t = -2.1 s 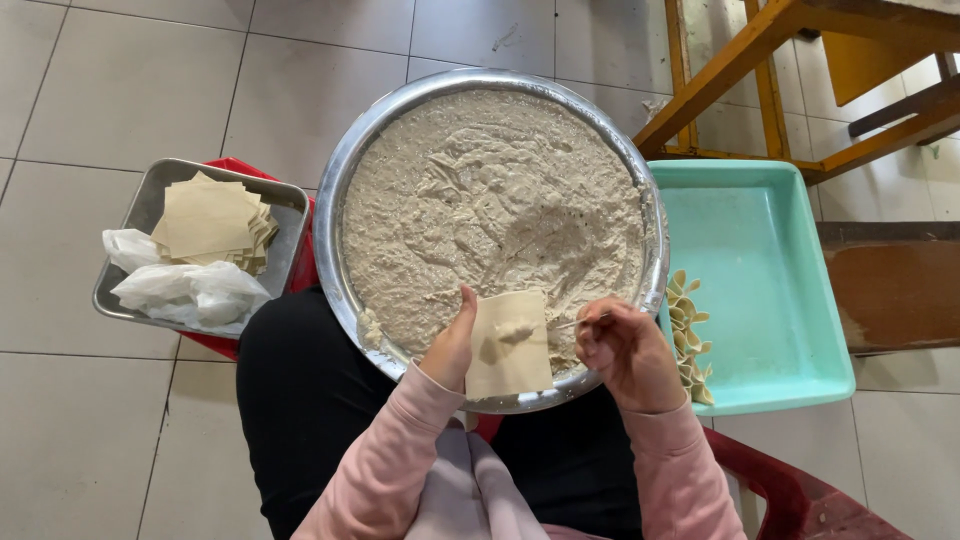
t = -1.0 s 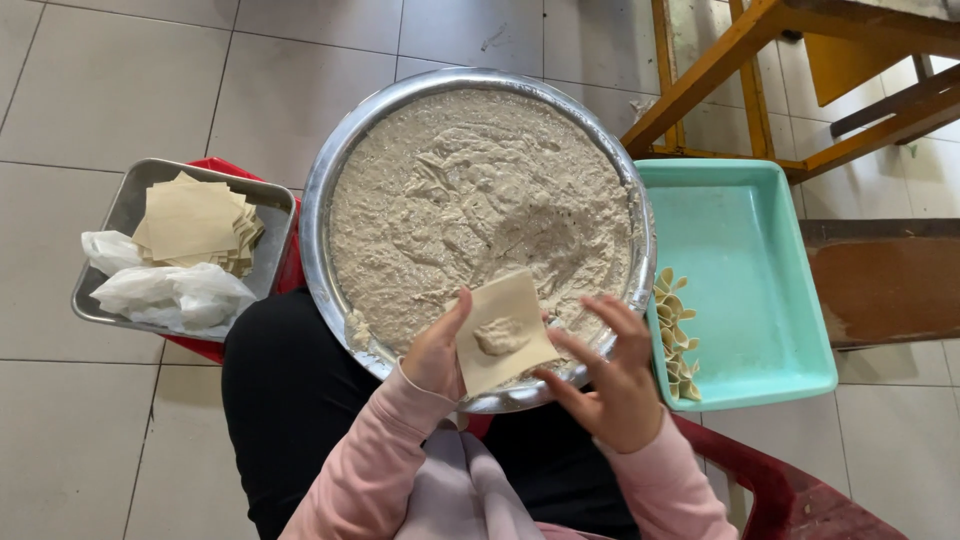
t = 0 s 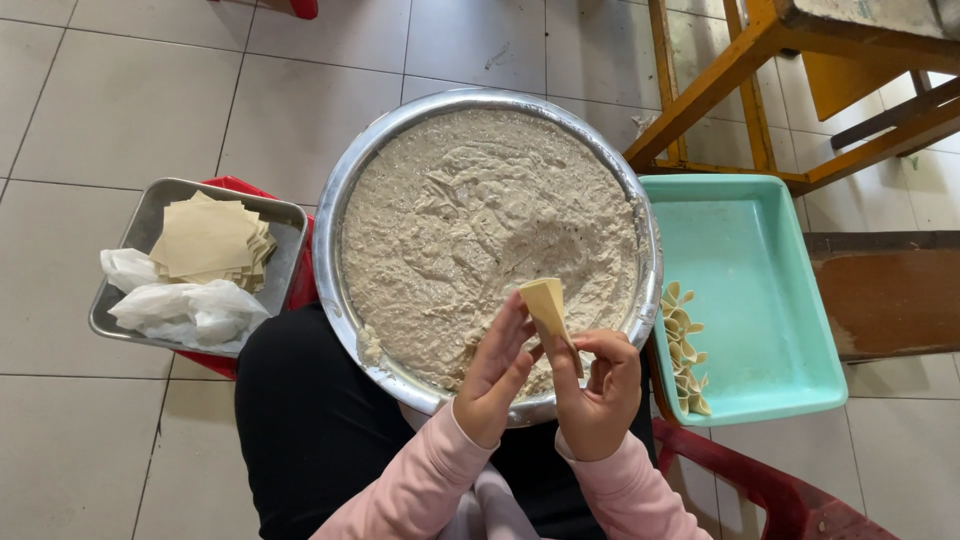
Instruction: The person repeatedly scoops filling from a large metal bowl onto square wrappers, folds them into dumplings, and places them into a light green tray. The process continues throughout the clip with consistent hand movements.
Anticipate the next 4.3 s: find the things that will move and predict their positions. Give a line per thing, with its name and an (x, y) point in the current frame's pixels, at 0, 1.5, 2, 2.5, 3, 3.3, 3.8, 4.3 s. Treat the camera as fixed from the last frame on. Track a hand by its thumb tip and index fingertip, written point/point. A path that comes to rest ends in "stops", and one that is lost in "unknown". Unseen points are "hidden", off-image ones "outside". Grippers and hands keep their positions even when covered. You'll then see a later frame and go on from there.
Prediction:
metal spoon: (589, 360) (589, 360) (589, 360) (589, 360) (589, 360) (589, 360) (572, 329) (573, 304)
square dumpling wrapper: (547, 312) (535, 363) (655, 310) (668, 265) hidden hidden hidden hidden
square dumpling wrapper: (206, 237) (206, 237) (206, 237) (206, 237) (206, 237) (206, 237) (206, 237) (197, 211)
left hand: (526, 357)/(515, 299) (520, 370)/(519, 357) (497, 349)/(517, 323) (494, 343)/(514, 335) (452, 314)/(460, 289) (222, 240)/(221, 233) (225, 234)/(214, 225) (237, 243)/(225, 221)
right hand: (561, 347)/(579, 348) (550, 384)/(563, 349) (643, 316)/(648, 338) (667, 273)/(659, 271) (677, 276)/(663, 254) (590, 376)/(613, 297) (584, 337)/(574, 325) (606, 307)/(591, 298)

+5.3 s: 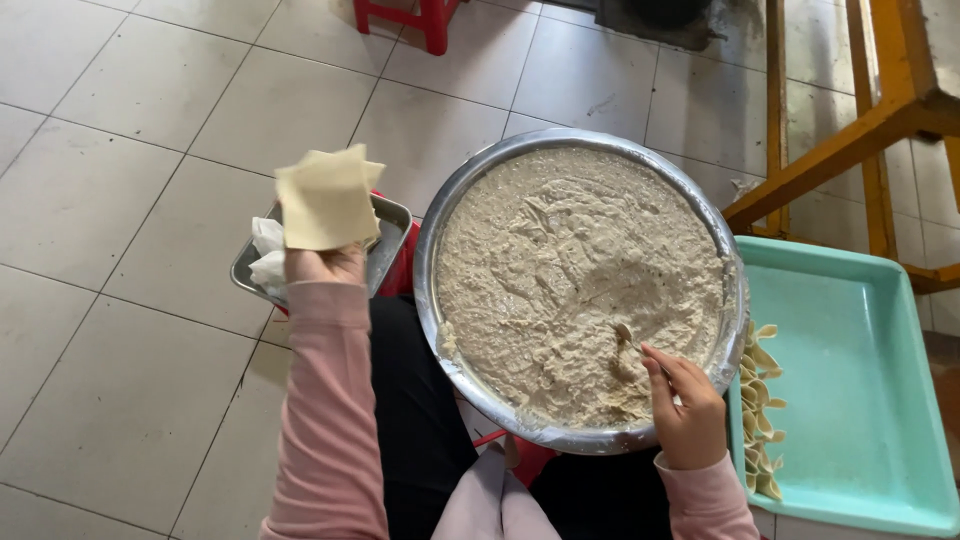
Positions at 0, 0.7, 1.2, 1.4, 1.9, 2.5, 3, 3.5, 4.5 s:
metal spoon: (642, 353) (670, 353) (654, 367) (683, 355) (701, 365) (680, 368) (633, 382) (665, 381) hidden
square dumpling wrapper: (324, 204) (238, 180) (566, 321) (552, 335) (541, 320) (541, 326) (590, 391) (589, 385) (617, 397)
left hand: (287, 191)/(304, 180) (214, 187)/(216, 177) (492, 295)/(527, 289) (491, 317)/(526, 304) (486, 301)/(521, 289) (491, 312)/(508, 305) (544, 336)/(583, 360) (557, 332)/(600, 356) (571, 349)/(620, 356)
right hand: (647, 368)/(646, 347) (687, 366)/(683, 348) (683, 365)/(658, 358) (714, 358)/(690, 350) (754, 369)/(726, 361) (733, 367)/(706, 362) (693, 377)/(665, 378) (749, 385)/(714, 387) (631, 428)/(626, 419)

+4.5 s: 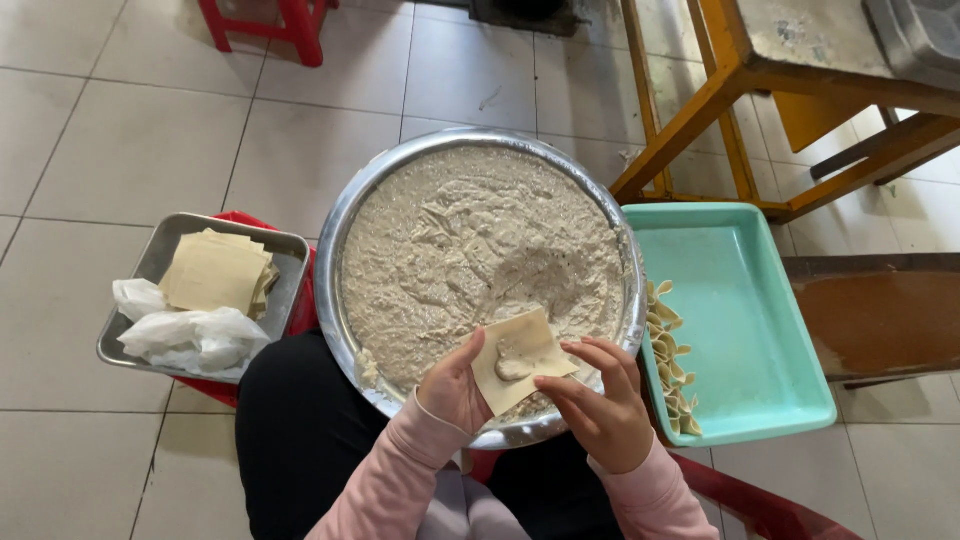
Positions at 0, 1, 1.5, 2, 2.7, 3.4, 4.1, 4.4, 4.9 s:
metal spoon: hidden hidden hidden hidden hidden (558, 369) (558, 369) (558, 369) (554, 321)
square dumpling wrapper: (521, 360) (525, 359) (551, 334) (533, 346) (532, 383) (675, 255) hidden hidden hidden
square dumpling wrapper: (214, 273) (214, 273) (214, 273) (214, 273) (214, 273) (214, 273) (214, 273) (193, 243) (152, 147)
left hand: (479, 327)/(528, 323) (504, 341)/(528, 348) (539, 369)/(539, 337) (535, 385)/(523, 363) (522, 394)/(520, 380) (503, 380)/(516, 367) (201, 265)/(176, 248) (239, 271)/(210, 249) (145, 191)/(143, 181)
right hand: (545, 387)/(538, 380) (559, 354)/(553, 350) (560, 350)/(578, 338) (555, 366)/(566, 355) (556, 396)/(539, 373) (664, 266)/(664, 268) (646, 275)/(631, 254) (580, 351)/(576, 316) (564, 321)/(553, 316)

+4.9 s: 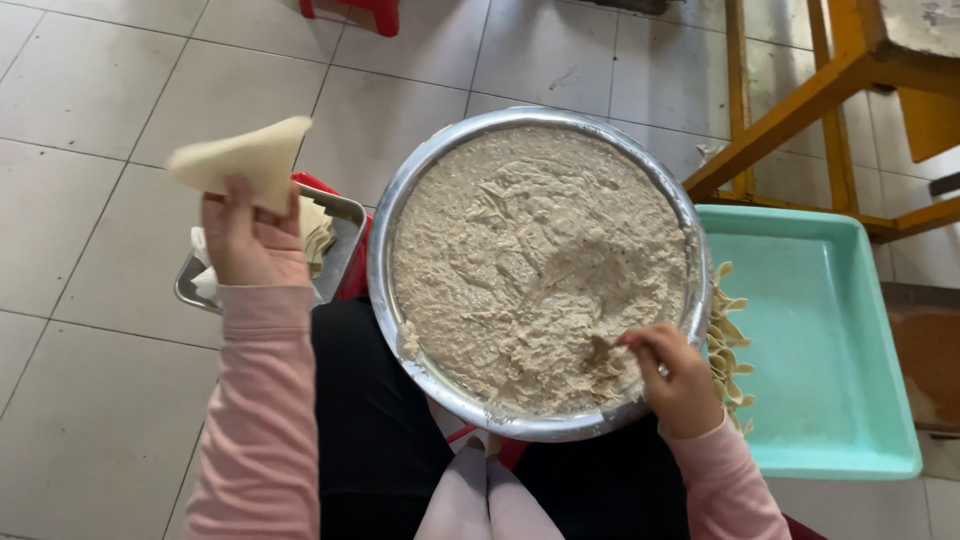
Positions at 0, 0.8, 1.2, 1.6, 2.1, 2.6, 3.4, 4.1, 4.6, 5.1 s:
metal spoon: (622, 347) (659, 309) (629, 323) (653, 305) (680, 318) (621, 353) (683, 356) (644, 383) hidden hidden
square dumpling wrapper: (245, 162) (503, 312) (482, 306) (509, 304) (512, 317) (568, 372) (551, 356) (547, 336) (580, 378) (585, 376)
left hand: (231, 176)/(230, 163) (480, 319)/(480, 272) (464, 287)/(474, 264) (504, 292)/(506, 283) (502, 292)/(511, 302) (522, 320)/(560, 347) (521, 312)/(551, 331) (506, 299)/(549, 303) (560, 331)/(597, 343) (564, 373)/(589, 381)
right hand: (633, 347)/(621, 340) (698, 310)/(675, 305) (658, 312)/(639, 314) (670, 313)/(655, 306) (730, 319)/(708, 316) (679, 337)/(651, 340) (744, 368)/(724, 376) (651, 390)/(641, 389) (603, 402)/(598, 400) (612, 378)/(621, 381)

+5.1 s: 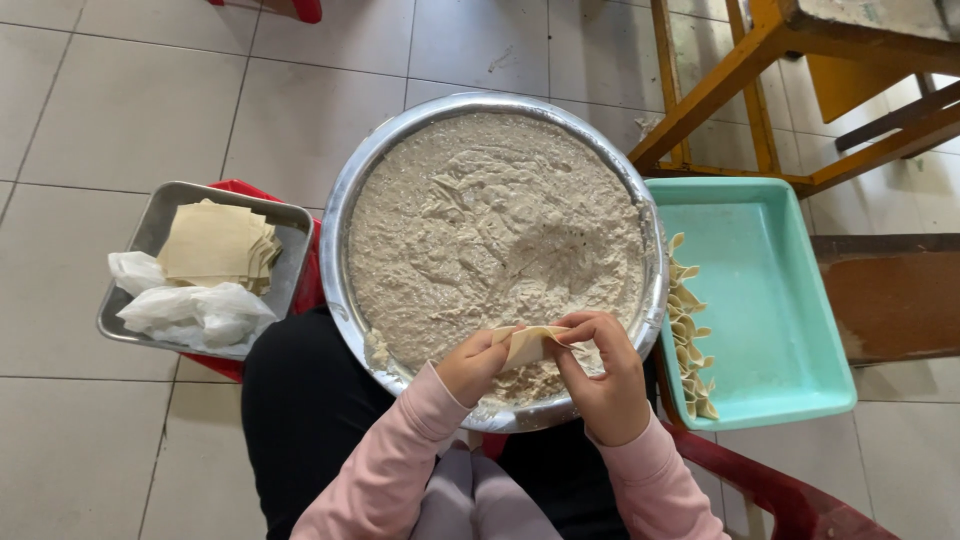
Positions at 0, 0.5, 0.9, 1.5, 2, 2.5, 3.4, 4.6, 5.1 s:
metal spoon: hidden hidden hidden hidden hidden hidden (562, 381) (589, 298) (594, 294)
square dumpling wrapper: (526, 343) (498, 336) (471, 315) (492, 333) (451, 358) (563, 328) hidden hidden hidden
square dumpling wrapper: (210, 243) (210, 243) (210, 243) (210, 243) (210, 243) (210, 243) (210, 243) (189, 223) (130, 205)
left hand: (511, 345)/(536, 350) (457, 296)/(502, 332) (462, 335)/(463, 295) (487, 360)/(481, 338) (438, 354)/(456, 355) (444, 373)/(464, 340) (164, 255)/(160, 250) (237, 266)/(205, 232) (110, 227)/(113, 232)
right hand: (553, 343)/(562, 344) (527, 340)/(529, 336) (493, 332)/(495, 321) (500, 341)/(508, 342) (483, 393)/(514, 335) (559, 339)/(560, 327) (612, 235)/(608, 233) (616, 288)/(597, 287) (618, 288)/(597, 282)

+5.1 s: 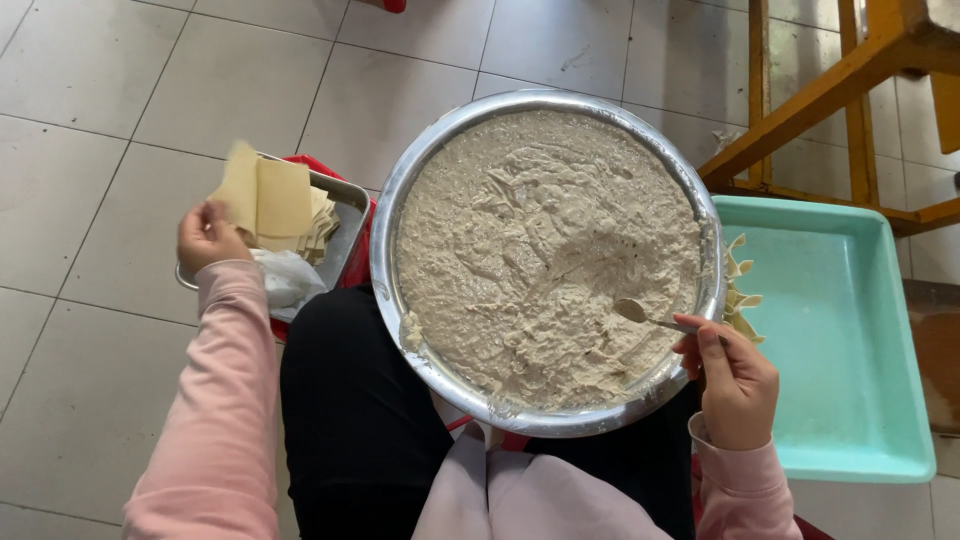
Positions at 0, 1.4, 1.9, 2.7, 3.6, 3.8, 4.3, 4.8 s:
metal spoon: (666, 322) (612, 323) (647, 317) (639, 342) hidden hidden hidden hidden
square dumpling wrapper: (235, 187) (479, 311) (503, 324) (537, 353) (546, 350) (568, 372) (599, 348) (599, 384)
square dumpling wrapper: (283, 198) (309, 212) stops
left hand: (213, 202)/(214, 207) (452, 306)/(461, 288) (468, 303)/(490, 303) (509, 311)/(543, 320) (495, 308)/(553, 301) (533, 333)/(595, 341) (558, 383)/(567, 327) (577, 392)/(576, 373)
right hand: (706, 328)/(681, 318) (679, 314)/(652, 314) (715, 317)/(685, 309) (704, 340)/(680, 347) (608, 388)/(639, 343) (594, 391)/(593, 384) (613, 378)/(628, 367) (597, 389)/(631, 375)

